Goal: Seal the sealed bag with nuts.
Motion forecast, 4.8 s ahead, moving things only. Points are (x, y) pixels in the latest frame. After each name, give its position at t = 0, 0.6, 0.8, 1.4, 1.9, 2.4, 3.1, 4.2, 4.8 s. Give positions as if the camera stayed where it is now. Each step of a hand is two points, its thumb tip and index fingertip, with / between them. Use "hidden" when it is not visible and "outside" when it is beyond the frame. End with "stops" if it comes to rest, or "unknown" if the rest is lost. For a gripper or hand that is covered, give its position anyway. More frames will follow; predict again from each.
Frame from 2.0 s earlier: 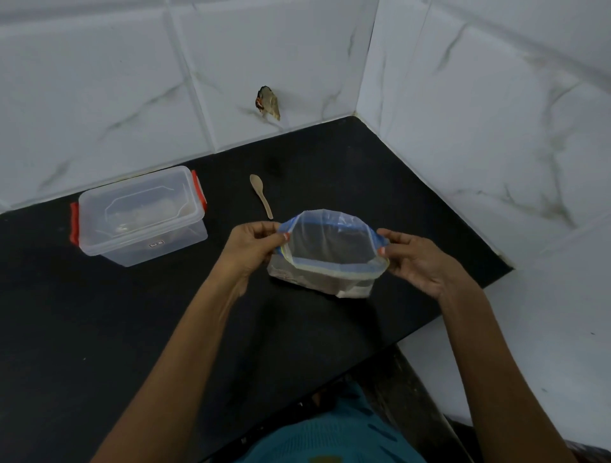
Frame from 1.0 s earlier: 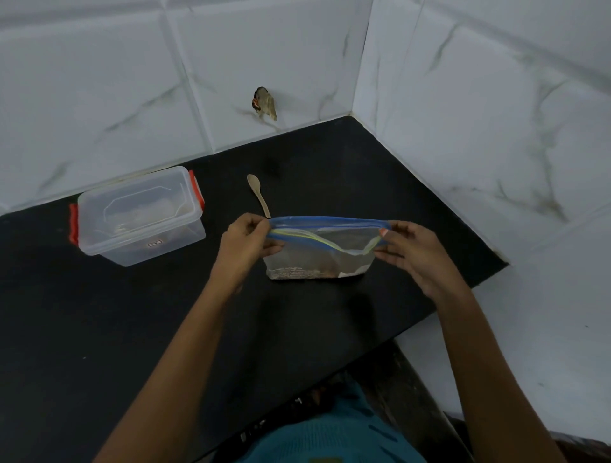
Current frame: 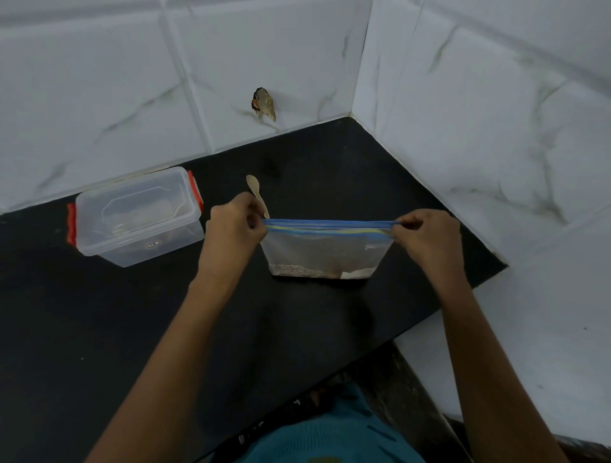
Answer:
clear zip bag of nuts with blue seal: (326, 249) (328, 247) (328, 247) (322, 238) (321, 234) (319, 248) (333, 253) (341, 255) (341, 257)
left hand: (262, 215)/(262, 201) (264, 217)/(264, 207) (264, 225)/(267, 213) (260, 201)/(256, 196) (255, 211)/(266, 210) (365, 202)/(361, 180) (381, 203)/(382, 201) (377, 205)/(377, 199) (375, 215)/(375, 205)
right hand: (393, 224)/(396, 218) (397, 220)/(397, 216) (387, 220)/(386, 212) (390, 207)/(390, 208) (391, 205)/(387, 201) (385, 216)/(383, 208) (384, 225)/(388, 212) (391, 218)/(390, 209) (398, 220)/(394, 210)

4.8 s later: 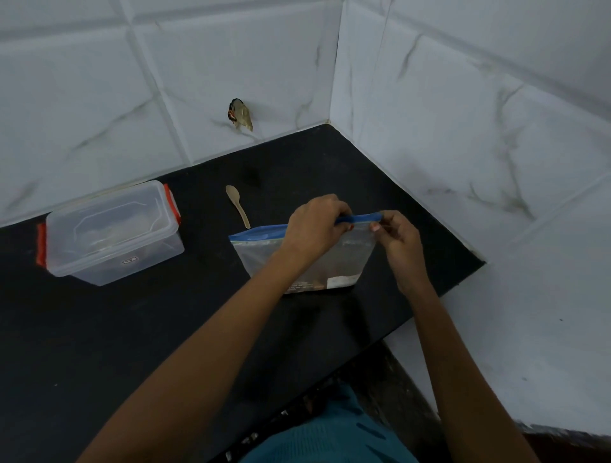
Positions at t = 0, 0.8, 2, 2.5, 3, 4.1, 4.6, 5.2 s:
clear zip bag of nuts with blue seal: (319, 263) (318, 259) (311, 253) (308, 254) (305, 253) stops
left hand: (350, 220)/(350, 210) (336, 214)/(337, 208) (309, 227)/(310, 209) (300, 225)/(300, 220) (276, 231)/(273, 224) (261, 233)/(259, 223) (255, 231)/(255, 221) (253, 231)/(254, 220)
right hand: (373, 224)/(369, 215) (371, 222)/(369, 209) (339, 220)/(334, 213) (314, 226)/(309, 215) (313, 231)/(306, 215) (275, 228)/(271, 219) (275, 226)/(269, 219) (272, 231)/(268, 216)

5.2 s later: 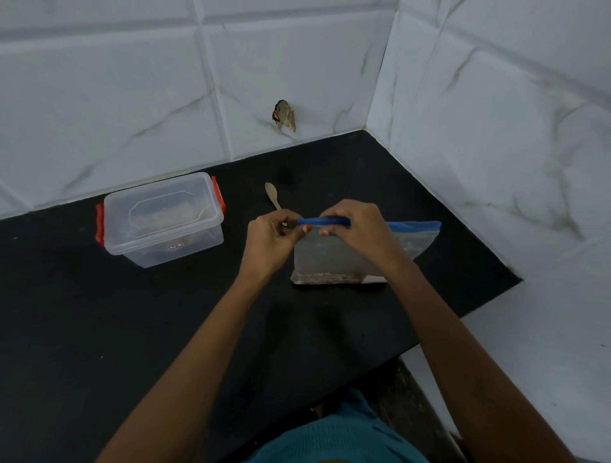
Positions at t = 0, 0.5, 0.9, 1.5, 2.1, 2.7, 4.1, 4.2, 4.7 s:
clear zip bag of nuts with blue seal: (347, 254) (349, 251) (351, 250) (354, 249) (356, 251) (359, 252) (349, 269) stops
left hand: (304, 227)/(305, 216) (329, 225)/(330, 201) (331, 216)/(333, 207) (353, 216)/(353, 211) (371, 214)/(372, 208) (382, 219)/(382, 215) (357, 262)/(353, 252) (348, 256)/(350, 246) (347, 252)/(350, 245)
right hand: (322, 229)/(318, 213) (343, 224)/(340, 215) (368, 222)/(363, 211) (383, 225)/(381, 210) (394, 225)/(392, 212) (403, 231)/(402, 214) (374, 257)/(370, 249) (373, 252)/(368, 245) (365, 253)/(365, 244)

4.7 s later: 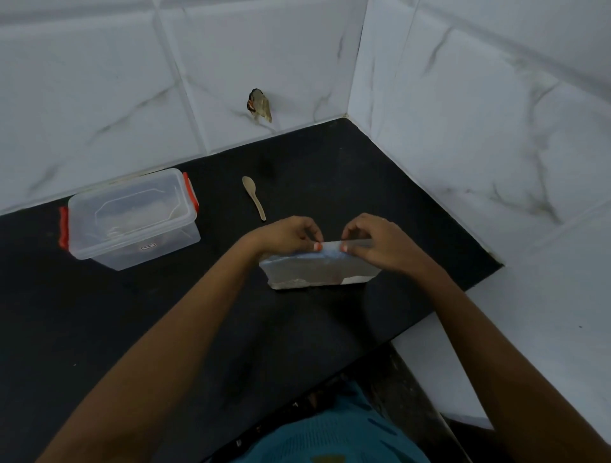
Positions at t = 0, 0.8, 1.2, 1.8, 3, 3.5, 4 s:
clear zip bag of nuts with blue seal: (322, 264) (325, 271) (319, 277) (324, 282) (320, 283) (320, 238) (306, 196)
left hand: (322, 246)/(325, 239) (307, 248)/(318, 241) (309, 257)/(313, 256) (303, 268)/(305, 262) (299, 274)/(294, 274) (301, 221)/(295, 213) (283, 171)/(274, 166)
right hand: (340, 246)/(341, 237) (338, 254)/(334, 248) (337, 277)/(335, 268) (338, 271)/(335, 269) (330, 272)/(334, 272) (333, 230)/(336, 233) (314, 190)/(318, 201)

